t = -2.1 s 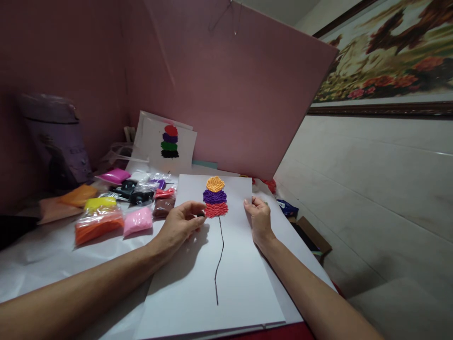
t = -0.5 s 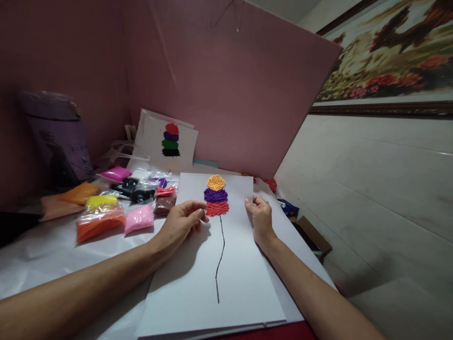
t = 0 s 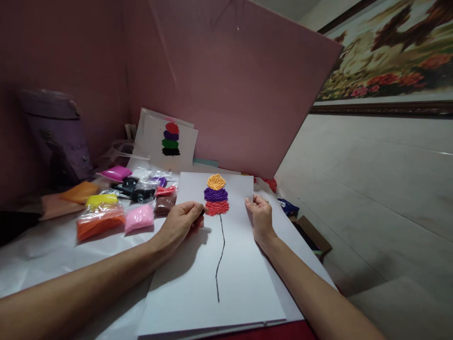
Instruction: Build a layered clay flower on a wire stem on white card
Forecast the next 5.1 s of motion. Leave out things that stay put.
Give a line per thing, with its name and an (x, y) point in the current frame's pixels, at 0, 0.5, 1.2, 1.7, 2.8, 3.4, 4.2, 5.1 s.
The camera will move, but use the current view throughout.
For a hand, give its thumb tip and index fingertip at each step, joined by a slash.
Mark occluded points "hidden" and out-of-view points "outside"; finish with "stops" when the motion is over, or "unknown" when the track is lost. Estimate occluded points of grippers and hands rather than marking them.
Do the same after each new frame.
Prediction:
left hand: (209, 202)/(207, 214) (208, 199)/(206, 216) (209, 200)/(206, 215) (209, 200)/(200, 218) (213, 218)/(208, 210) (211, 208)/(209, 213) (210, 212)/(208, 209) (213, 216)/(205, 215)

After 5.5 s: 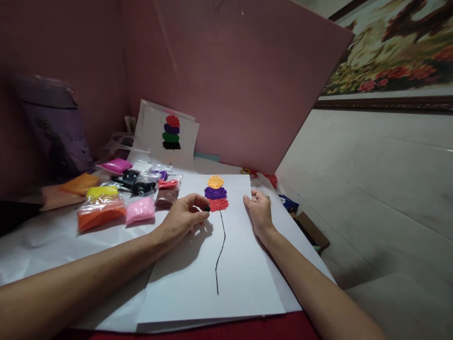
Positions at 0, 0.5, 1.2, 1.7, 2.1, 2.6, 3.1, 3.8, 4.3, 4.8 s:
small dark green clay lump: (206, 208) (210, 209) (215, 213) (217, 213) (216, 213) (230, 197) (241, 186) (223, 209) stops
left hand: (214, 211)/(209, 206) (221, 206)/(212, 215) (220, 206)/(214, 217) (220, 204)/(213, 219) (221, 206)/(214, 221) (239, 286)/(242, 272) (241, 297)/(245, 271) (241, 297)/(235, 273) (239, 302)/(234, 274) unknown
right hand: (243, 195)/(244, 192) (214, 220)/(209, 208) (216, 217)/(213, 208) (220, 214)/(214, 210) (218, 216)/(213, 208) (229, 199)/(231, 193) (241, 183)/(242, 186) (226, 210)/(224, 209) stops

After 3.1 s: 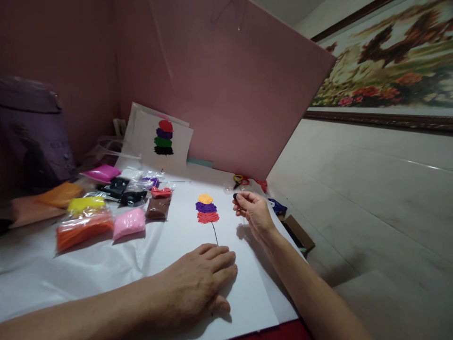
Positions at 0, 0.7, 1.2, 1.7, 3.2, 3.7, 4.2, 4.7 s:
small dark green clay lump: (236, 196) (217, 219) (218, 217) (218, 217) (212, 221) (213, 219) (214, 227) (212, 228)
left hand: (236, 314)/(239, 285) (236, 314)/(230, 288) (234, 319)/(229, 289) unknown
right hand: (236, 194)/(236, 196) (220, 221)/(218, 219) (219, 217)/(218, 218) (221, 218)/(218, 218) (216, 220)/(211, 221) (216, 218)/(214, 218) (217, 221)/(218, 224) (213, 226)/(216, 227)

